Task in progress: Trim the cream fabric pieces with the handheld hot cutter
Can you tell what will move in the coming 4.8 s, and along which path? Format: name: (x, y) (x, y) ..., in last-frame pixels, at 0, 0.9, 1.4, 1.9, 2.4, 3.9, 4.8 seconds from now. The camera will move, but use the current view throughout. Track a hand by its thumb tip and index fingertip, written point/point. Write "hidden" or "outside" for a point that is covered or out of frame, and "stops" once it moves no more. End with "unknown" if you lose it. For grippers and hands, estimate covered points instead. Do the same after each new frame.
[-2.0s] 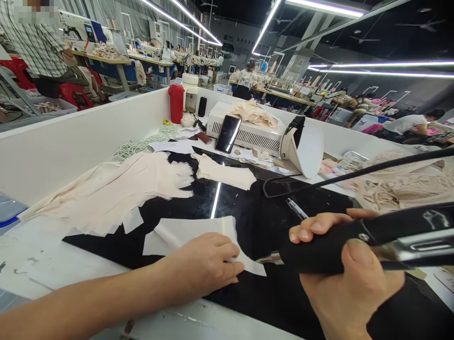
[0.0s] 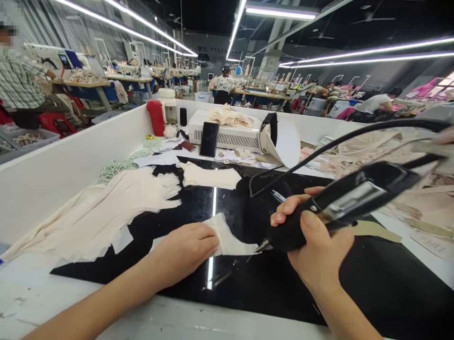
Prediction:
black handheld hot cutter: (337, 206) (283, 183) (274, 183) (275, 188) (275, 193) (295, 207) (311, 224)
cream fabric piece: (216, 236) (198, 260) (197, 261) (196, 262) (196, 262) (201, 256) (200, 267)
left hand: (218, 246)/(220, 249) (218, 249)/(226, 232) (217, 254)/(225, 237) (215, 253)/(229, 234) (215, 254)/(234, 229) (202, 226)/(220, 227) (207, 238)/(218, 235)
right hand: (294, 205)/(308, 195) (257, 181)/(266, 182) (249, 188)/(260, 187) (247, 193)/(258, 191) (244, 201)/(254, 194) (260, 209)/(266, 195) (279, 230)/(283, 208)

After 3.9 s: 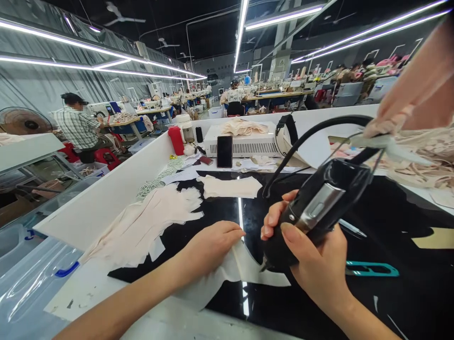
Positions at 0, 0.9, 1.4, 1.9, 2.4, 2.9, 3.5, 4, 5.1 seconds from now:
black handheld hot cutter: (316, 212) (335, 230) (323, 225) (288, 180) (286, 183) (296, 185) (292, 190) (318, 193) (294, 199)
cream fabric piece: (228, 269) (229, 281) (233, 284) (235, 281) (233, 281) (234, 281) (230, 281) (233, 279) (232, 277)
left hand: (226, 237)/(246, 239) (232, 250)/(244, 247) (234, 252)/(247, 249) (234, 251)/(246, 250) (234, 250)/(245, 250) (229, 253)/(244, 254) (227, 251)/(243, 254) (230, 255)/(246, 256) (234, 265)/(248, 266)
right hand: (277, 216)/(284, 202) (299, 238)/(303, 214) (307, 225)/(309, 201) (256, 186)/(270, 178) (251, 190)/(266, 182) (259, 191)/(273, 181) (257, 197)/(270, 188) (275, 199)/(287, 188) (259, 203)/(273, 193)

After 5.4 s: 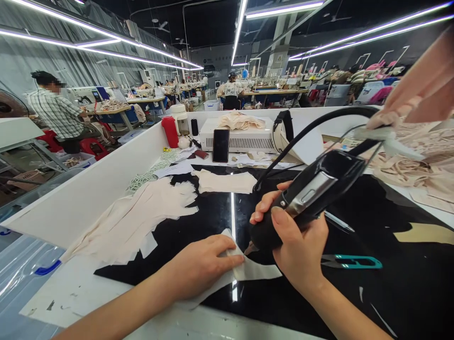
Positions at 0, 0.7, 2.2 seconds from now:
black handheld hot cutter: (309, 198) (371, 218) (325, 202)
cream fabric piece: (227, 270) (218, 251) (214, 255)
left hand: (226, 259)/(242, 261) (241, 271)/(255, 274) (245, 276)/(257, 274)
right hand: (265, 202)/(280, 190) (313, 225)/(321, 207) (276, 207)/(289, 197)

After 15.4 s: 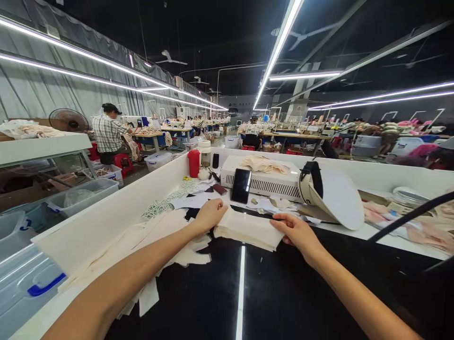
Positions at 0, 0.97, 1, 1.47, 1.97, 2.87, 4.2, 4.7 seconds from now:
cream fabric piece: hidden hidden hidden hidden hidden (201, 319) (223, 300) (222, 310)
left hand: (232, 208)/(227, 204) (180, 223)/(177, 216) (179, 225)/(177, 217) (181, 224)/(179, 216) (184, 224)/(182, 218) (226, 290)/(212, 282) outside outside
right hand: (270, 217)/(271, 216) (251, 245)/(247, 241) (250, 247)/(246, 243) (238, 271)/(232, 269) (227, 288)/(222, 288) outside/(205, 339) (274, 268)/(250, 253) (279, 314)/(249, 299)

